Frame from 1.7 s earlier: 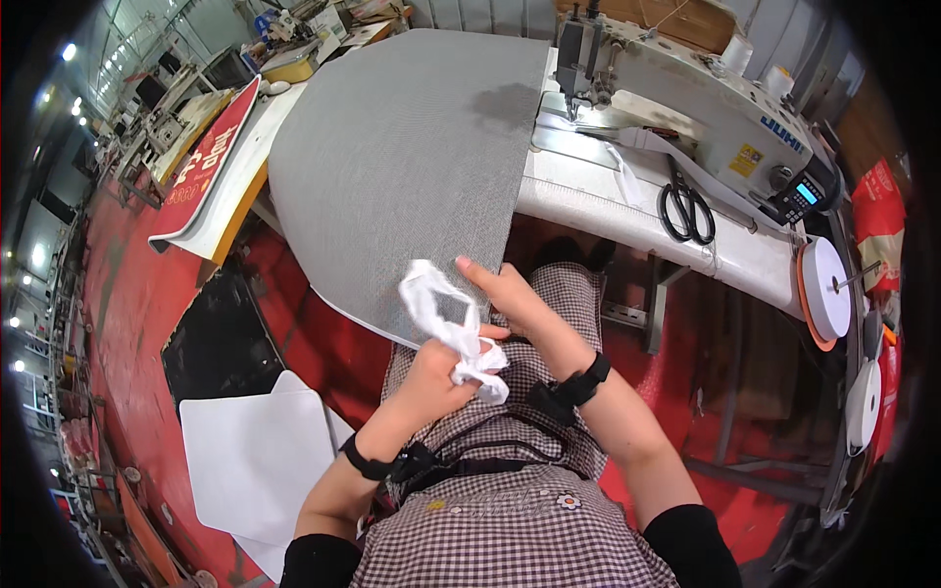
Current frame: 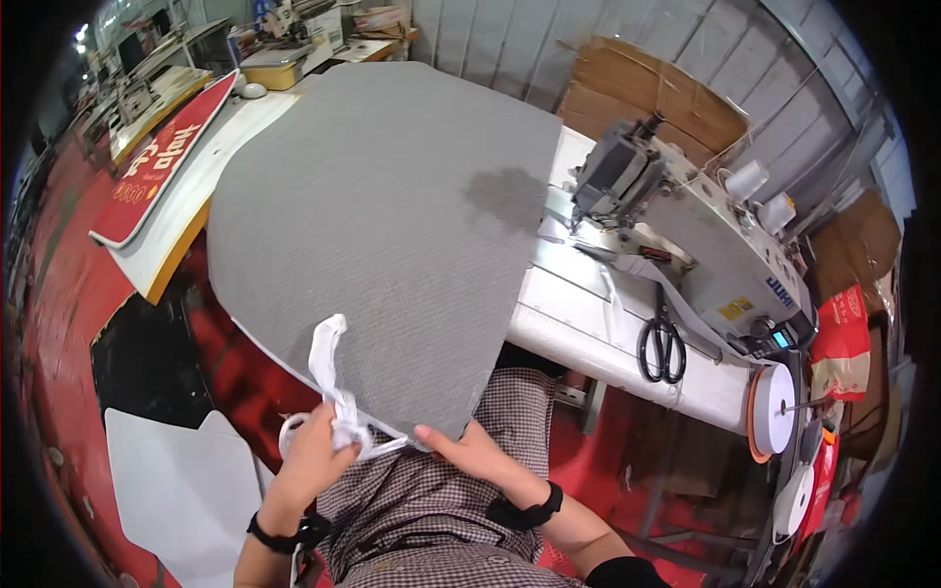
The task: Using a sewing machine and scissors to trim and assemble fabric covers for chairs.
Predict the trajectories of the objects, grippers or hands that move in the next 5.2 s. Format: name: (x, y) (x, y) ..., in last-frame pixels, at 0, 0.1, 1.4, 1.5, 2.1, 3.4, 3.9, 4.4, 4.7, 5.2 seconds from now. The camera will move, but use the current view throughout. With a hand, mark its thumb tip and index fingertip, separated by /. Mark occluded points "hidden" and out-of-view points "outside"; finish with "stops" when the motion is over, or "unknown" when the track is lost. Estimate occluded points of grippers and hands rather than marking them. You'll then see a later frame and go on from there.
large gray fabric mat: (382, 235) (382, 230) (391, 223) (390, 224) (379, 259) (380, 230) (370, 226) (370, 234) (361, 243) (354, 251)
bunched white binding tape: (338, 412) (343, 424) (292, 417) (305, 420) (308, 387) (310, 342) (224, 308) (189, 357) (243, 360) (172, 343)
left hand: (359, 440)/(345, 410) (358, 467)/(347, 448) (320, 468)/(314, 425) (325, 464)/(321, 422) (293, 387)/(312, 390) (311, 365)/(321, 358) (205, 289)/(221, 313) (192, 385)/(184, 375) (252, 370)/(247, 350) (155, 305)/(163, 309)
right hand: (422, 431)/(426, 420) (423, 423)/(423, 423) (381, 424)/(386, 452) (382, 422)/(385, 451) (414, 442)/(417, 461) (502, 397)/(504, 381) (452, 413)/(461, 376) (510, 410)/(505, 394) (484, 410)/(488, 390) (450, 444)/(452, 421)

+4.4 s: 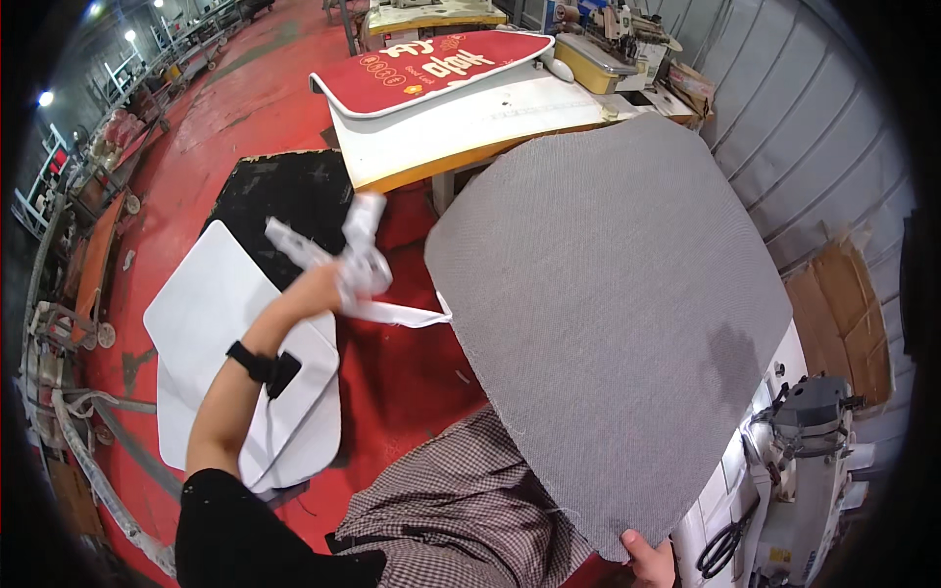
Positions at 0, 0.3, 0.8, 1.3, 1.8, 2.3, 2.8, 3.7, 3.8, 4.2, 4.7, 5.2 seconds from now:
large gray fabric mat: (615, 301) (605, 304) (584, 305) (621, 306) (612, 321) (605, 320) (605, 300) (612, 288) stops
bunched white binding tape: (357, 268) (434, 333) (350, 243) (355, 243) (298, 183) (400, 391) (368, 396) (496, 513) (506, 524) (480, 419) (419, 435) (377, 112)
left hand: (342, 294)/(339, 277) (436, 347)/(446, 328) (356, 196)/(363, 206) (367, 213)/(369, 220) (375, 272)/(373, 261) (407, 392)/(410, 385) (351, 381)/(378, 382) (460, 541)/(477, 525) (467, 534)/(486, 517) (405, 444)/(431, 424) (394, 413)/(441, 408) (381, 153)/(367, 114)
right hand: (623, 534)/(622, 516) (614, 528)/(615, 506) (566, 533)/(567, 506) (560, 535)/(551, 484) (634, 554)/(616, 529) (579, 549)/(577, 500) (572, 532)/(573, 510) (477, 540)/(475, 494) (461, 536)/(456, 499) (488, 463)/(478, 441) (441, 450)/(437, 421) (568, 478)/(584, 456)

